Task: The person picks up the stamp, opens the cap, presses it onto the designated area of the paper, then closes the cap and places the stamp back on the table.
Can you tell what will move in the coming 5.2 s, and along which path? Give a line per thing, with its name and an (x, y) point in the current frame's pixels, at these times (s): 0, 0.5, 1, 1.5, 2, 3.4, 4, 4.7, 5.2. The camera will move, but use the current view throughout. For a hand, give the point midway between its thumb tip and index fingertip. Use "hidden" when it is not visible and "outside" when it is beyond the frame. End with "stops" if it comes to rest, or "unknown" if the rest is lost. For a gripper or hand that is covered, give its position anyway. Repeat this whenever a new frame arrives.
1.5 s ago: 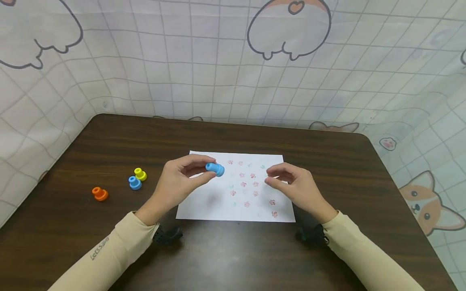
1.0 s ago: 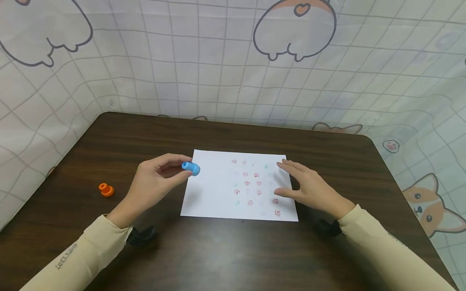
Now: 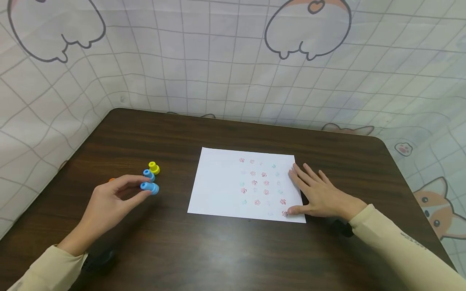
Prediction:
light blue stamp: (150, 188) (134, 192) (127, 193) (124, 193) (124, 192) (128, 183) (130, 186) hidden hidden
left hand: (153, 186) (139, 190) (131, 190) (127, 191) (129, 190) (129, 178) (139, 171) (151, 170) (151, 171)

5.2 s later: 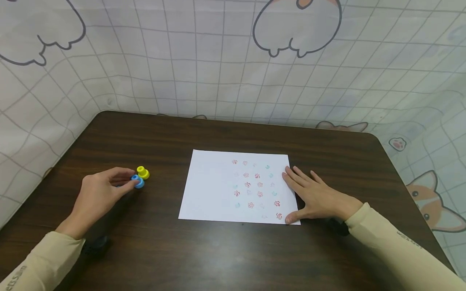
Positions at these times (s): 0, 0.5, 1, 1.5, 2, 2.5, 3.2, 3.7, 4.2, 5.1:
light blue stamp: (138, 181) (137, 181) (137, 182) (137, 182) (138, 183) (138, 183) (136, 177) (143, 175) (157, 170) hidden
left hand: (140, 177) (139, 176) (140, 178) (141, 179) (142, 181) (143, 182) (141, 177) (148, 174) (161, 171) unknown

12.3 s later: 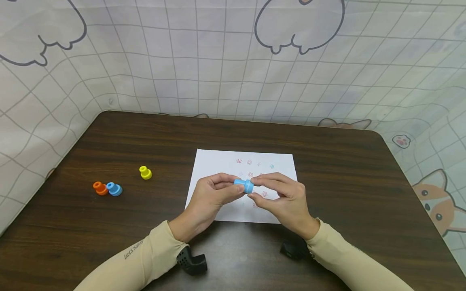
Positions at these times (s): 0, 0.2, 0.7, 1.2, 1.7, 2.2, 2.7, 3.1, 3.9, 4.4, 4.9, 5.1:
light blue stamp cap: hidden hidden hidden hidden hidden (251, 185) (252, 184) (253, 184) (258, 180) (261, 176) (268, 170) (272, 167)
right hand: (250, 189) (250, 188) (250, 187) (250, 186) (251, 187) (250, 187) (251, 186) (252, 185) (257, 182) (259, 179) (266, 172) (270, 168)

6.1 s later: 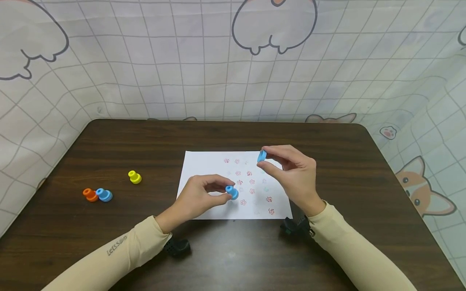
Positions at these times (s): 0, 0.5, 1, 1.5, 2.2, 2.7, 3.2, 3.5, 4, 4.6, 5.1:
light blue stamp: (232, 192) (238, 200) (243, 205) (245, 206) (246, 209) (245, 210) (245, 211) (245, 211) (245, 211) (245, 211) (245, 204)
left hand: (233, 190) (238, 197) (243, 202) (245, 203) (247, 207) (246, 208) (245, 210) (245, 210) (245, 210) (246, 210) (246, 203)

